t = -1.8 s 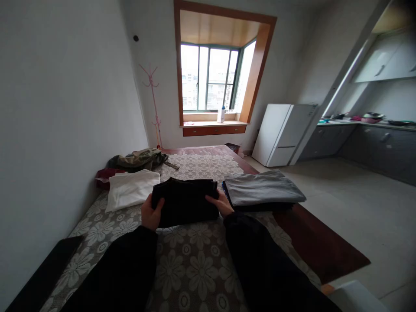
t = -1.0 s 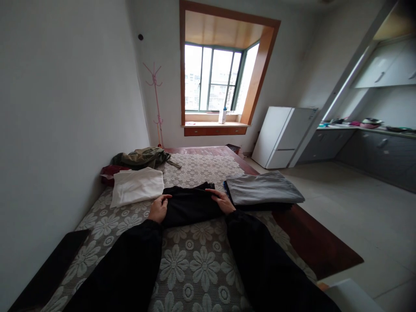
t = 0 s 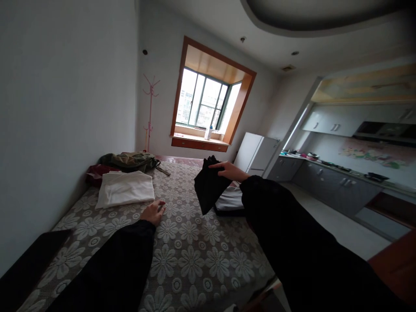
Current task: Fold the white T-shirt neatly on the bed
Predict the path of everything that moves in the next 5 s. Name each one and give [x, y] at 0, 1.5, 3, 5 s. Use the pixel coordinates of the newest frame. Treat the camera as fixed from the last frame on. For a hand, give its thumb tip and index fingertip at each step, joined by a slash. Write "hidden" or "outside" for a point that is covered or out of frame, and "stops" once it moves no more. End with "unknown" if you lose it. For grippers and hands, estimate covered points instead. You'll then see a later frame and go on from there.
folded black garment: [209, 184] [234, 192] [232, 198] [221, 199]
right hand: [219, 175]/[209, 168] [253, 185]/[245, 180] [238, 192]/[237, 188] [214, 184]/[212, 186]

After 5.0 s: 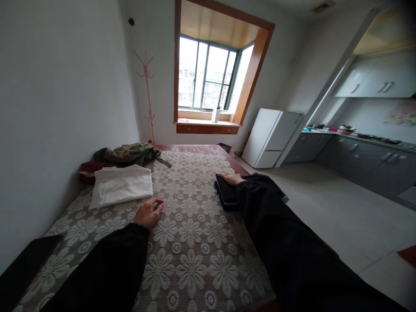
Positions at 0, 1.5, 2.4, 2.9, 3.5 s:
folded black garment: [229, 191] [251, 188] stops
white T-shirt: [123, 185] [124, 185] [136, 193] [139, 192] [142, 193]
left hand: [162, 205]/[163, 204] [150, 204]/[150, 199] [163, 209]/[164, 199] [141, 192]/[133, 185] [180, 228]/[187, 207]
right hand: [220, 174]/[218, 175] [172, 211]/[171, 199] [175, 212]/[170, 209] [176, 212]/[170, 203] [169, 227]/[162, 208]

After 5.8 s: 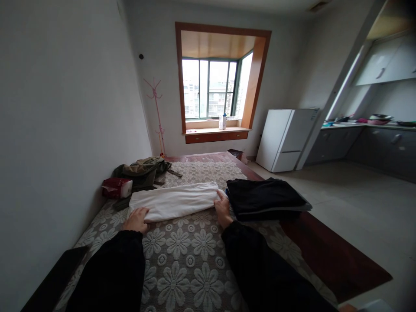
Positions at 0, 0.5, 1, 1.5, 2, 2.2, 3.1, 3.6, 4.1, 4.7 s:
left hand: [141, 225]/[149, 213] [134, 218]/[141, 215] [148, 215]/[149, 206] [156, 214]/[159, 205] [163, 201]/[160, 195] [164, 201]/[161, 193] [151, 198]/[153, 192] [152, 199]/[153, 195] [152, 201]/[153, 196] [149, 199]/[149, 196]
right hand: [216, 201]/[217, 190] [217, 201]/[216, 187] [202, 209]/[202, 200] [198, 197]/[197, 189] [191, 193]/[195, 185] [191, 192]/[194, 185] [202, 190]/[201, 185] [204, 189]/[203, 185] stops

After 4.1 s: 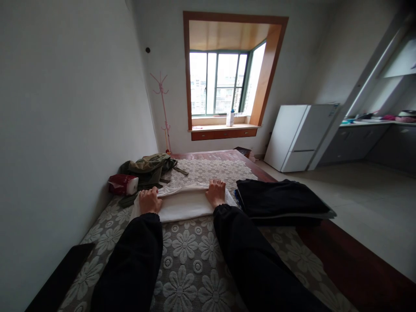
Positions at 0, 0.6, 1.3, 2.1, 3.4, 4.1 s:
white T-shirt: [184, 203] [185, 203] [184, 203] [184, 204] [186, 262] [188, 265]
left hand: [157, 199]/[158, 195] [154, 198]/[155, 195] [156, 199]/[155, 196] [149, 203]/[150, 201] outside outside
right hand: [211, 189]/[210, 185] [212, 188]/[212, 186] [216, 200]/[212, 195] [218, 199]/[215, 200] [272, 305]/[264, 299] [295, 295]/[280, 288]

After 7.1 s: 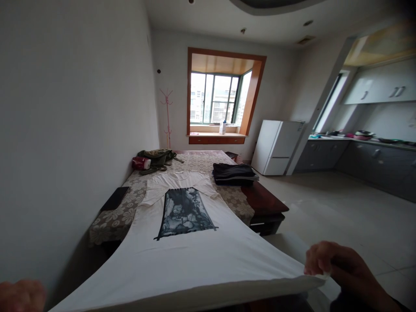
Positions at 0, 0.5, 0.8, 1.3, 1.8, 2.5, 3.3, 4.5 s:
white T-shirt: [185, 221] [186, 224] [185, 222] [182, 204] [180, 202] [180, 198] [180, 199] [181, 191]
right hand: [322, 264]/[325, 274] [326, 265]/[326, 276] [304, 243]/[302, 248] [243, 178]/[242, 178] [216, 165]/[214, 165] [209, 168]/[209, 169] [207, 167]/[208, 168] [223, 201]/[226, 205]

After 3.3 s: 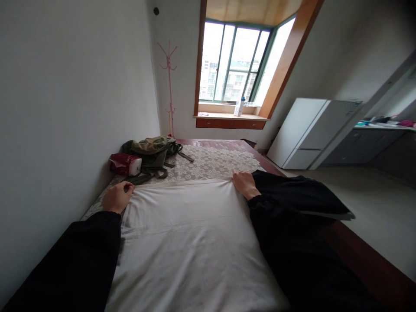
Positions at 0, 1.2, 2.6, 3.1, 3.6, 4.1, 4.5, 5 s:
white T-shirt: [188, 241] [194, 253] [195, 255] [192, 247] [190, 250] [191, 250] [195, 257] [195, 256]
black phone: [54, 257] [54, 257] [54, 257] [54, 257] [91, 214] [91, 210] stops
left hand: [133, 187]/[132, 187] outside outside outside/[70, 293] [91, 238]/[90, 223] [114, 270]/[121, 249] outside outside
right hand: [233, 177]/[234, 176] [288, 283]/[291, 285] [306, 311]/[294, 301] [306, 301]/[295, 295] [303, 300]/[297, 299] [307, 302]/[298, 300] [311, 302]/[302, 301] [317, 303]/[298, 292]

